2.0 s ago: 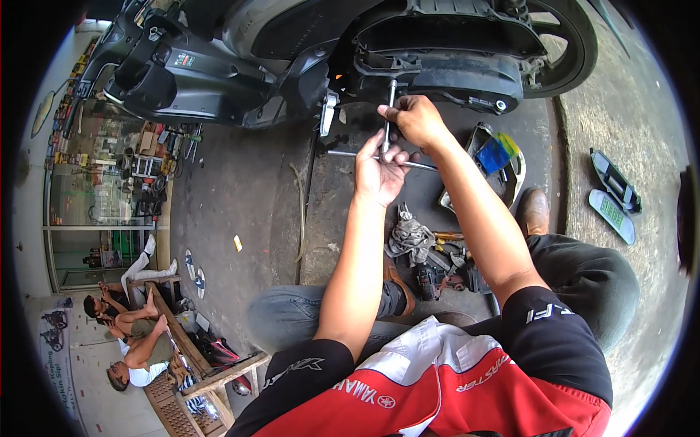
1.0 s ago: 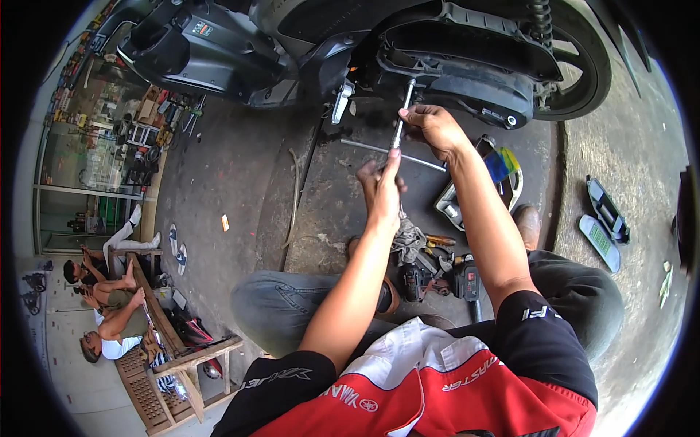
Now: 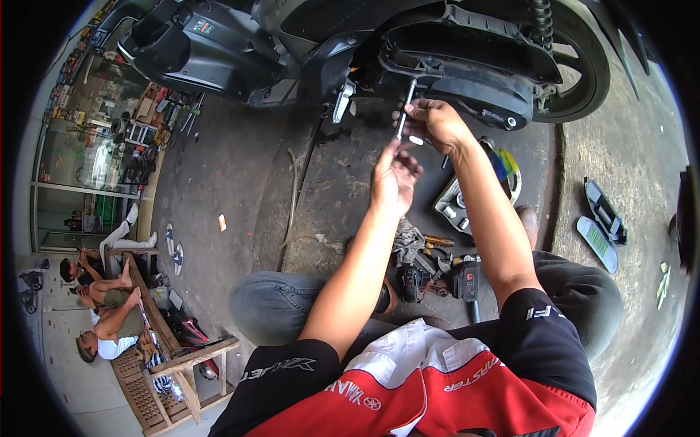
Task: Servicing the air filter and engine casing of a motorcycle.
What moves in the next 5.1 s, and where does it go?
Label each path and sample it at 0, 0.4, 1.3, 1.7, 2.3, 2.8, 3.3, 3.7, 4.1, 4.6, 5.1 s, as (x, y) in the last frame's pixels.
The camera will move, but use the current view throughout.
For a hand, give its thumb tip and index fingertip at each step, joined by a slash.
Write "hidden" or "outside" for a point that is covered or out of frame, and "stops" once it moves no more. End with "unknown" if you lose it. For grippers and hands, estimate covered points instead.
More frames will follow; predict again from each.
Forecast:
T-handle socket wrench: (401, 122) (403, 117) (363, 120) (357, 113) (357, 143) (357, 130) (358, 126) (382, 174) (392, 179) stops
green pleated air filter element: (597, 243) (597, 243) (597, 243) (597, 243) (597, 243) (597, 243) (597, 243) (597, 243) (597, 243) (612, 227) (558, 162)
left hand: (399, 146)/(404, 151) (409, 148)/(384, 139) (367, 155)/(366, 138) (336, 128)/(341, 121) (317, 155)/(339, 151) (340, 148)/(351, 150) (351, 146)/(355, 151) (363, 180)/(368, 178) (357, 181)/(353, 188) (470, 176)/(467, 164) (507, 143)/(512, 120)
right hand: (408, 105)/(402, 108) (395, 126)/(417, 122) (374, 123)/(390, 121) (371, 101)/(384, 109) (374, 140)/(386, 141) (367, 125)/(378, 127) (366, 126)/(370, 132) (392, 186)/(397, 175) (573, 229)/(572, 234) (590, 201)/(589, 202) (572, 180)/(566, 161)

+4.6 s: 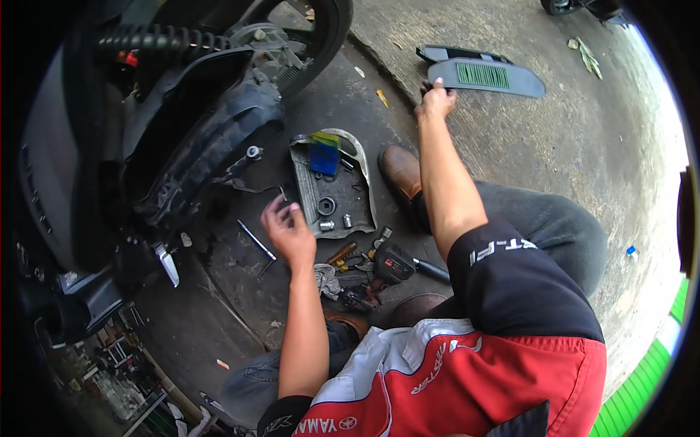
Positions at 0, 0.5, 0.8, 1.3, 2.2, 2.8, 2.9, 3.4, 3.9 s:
green pleated air filter element: (485, 76) (294, 166) (219, 166) (166, 157) (165, 158) (162, 152) (162, 152) (158, 154) (164, 141)
left hand: (293, 206)/(283, 198) (255, 191)/(237, 166) (191, 195)/(170, 170) (145, 206)/(129, 216) (146, 197)/(135, 196) (141, 185)/(139, 195) (139, 184)/(139, 195) (134, 191)/(138, 197) (143, 177)/(125, 189)
right hand: (440, 78)/(440, 79) (369, 117)/(350, 101) (358, 67)/(336, 26) (251, 66)/(251, 51) (239, 75)/(239, 62) (223, 81)/(259, 43) (224, 79)/(259, 40) (221, 77)/(251, 44) (233, 67)/(277, 38)

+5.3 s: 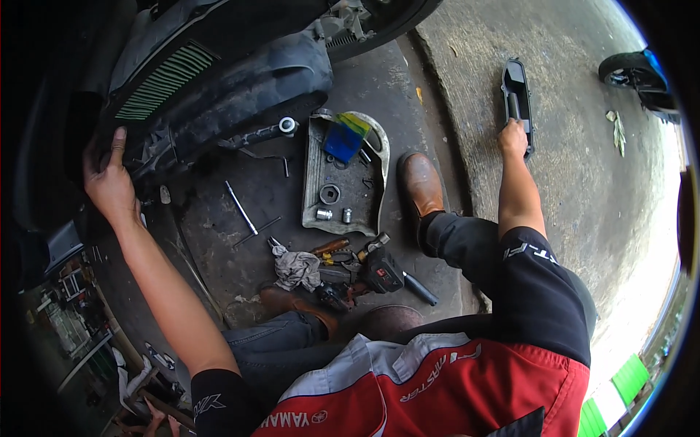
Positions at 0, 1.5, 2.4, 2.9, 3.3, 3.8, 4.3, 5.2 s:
black plastic air filter cover: (516, 105) (144, 151) (127, 179) (118, 176) (150, 131) (148, 124) (145, 127) (139, 123)
left hand: (120, 127)/(101, 132) (133, 112)/(119, 109) (150, 153)/(118, 144) (163, 142)/(105, 144) (163, 138)/(105, 143) (155, 150)/(103, 150) (159, 149)/(111, 154) (164, 144)/(101, 153)
right hand: (505, 128)/(512, 122) (261, 91)/(159, 55) (203, 109)/(130, 106) (193, 121)/(127, 113) (268, 82)/outside (257, 80)/outside (255, 79)/outside (241, 87)/outside

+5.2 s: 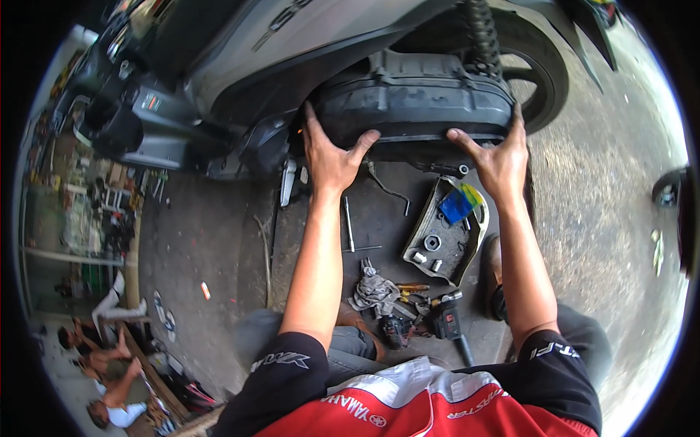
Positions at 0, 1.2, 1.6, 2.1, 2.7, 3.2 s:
left hand: (380, 135)/(307, 103) (383, 135)/(306, 109) (312, 96)/(312, 96) stops

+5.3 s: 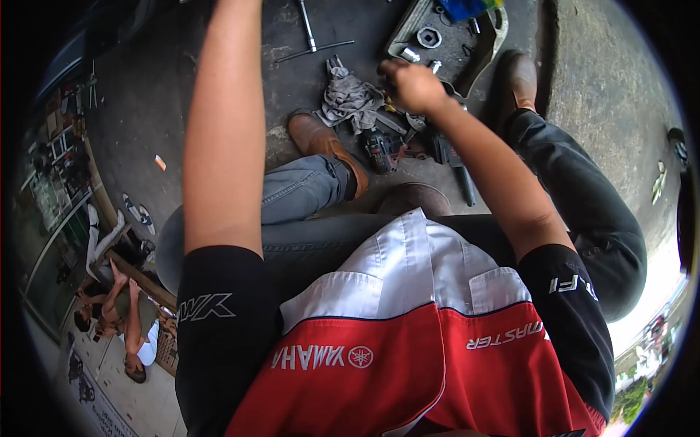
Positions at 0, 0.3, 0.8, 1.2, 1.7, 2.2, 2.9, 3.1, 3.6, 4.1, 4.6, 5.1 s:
yellow-handled screwdriver: hidden hidden hidden hidden (475, 42) (540, 18) (592, 3) hidden hidden hidden hidden hidden
right hand: (394, 81)/(393, 72) (393, 98)/(395, 95) (384, 105)/(391, 91) (414, 96)/(410, 86) (488, 79)/(496, 69) (540, 70)/(545, 46) (573, 34)/(548, 9) outside unknown

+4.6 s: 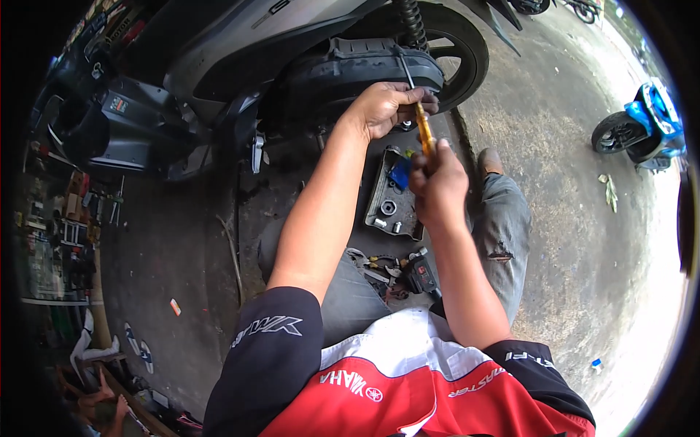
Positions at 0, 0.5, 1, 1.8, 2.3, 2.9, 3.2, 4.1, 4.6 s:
yellow-handled screwdriver: (422, 120) (429, 121) (429, 113) (423, 102) (496, 146) (505, 142) (502, 149) (498, 174) (483, 152)
left hand: (421, 88)/(425, 95) (429, 86)/(432, 91) (430, 83)/(431, 85) (416, 79)/(430, 97) (422, 201)/(407, 200) (413, 218)/(407, 214) (421, 175)/(424, 172) (441, 100)/(440, 99) (434, 81)/(441, 85)
right hand: (435, 141)/(432, 135) (445, 136)/(431, 142) (442, 136)/(434, 143) (428, 118)/(433, 116) (506, 149)/(498, 147) (511, 155)/(511, 147) (508, 167)/(510, 156) (505, 189)/(504, 178) (487, 166)/(490, 160)

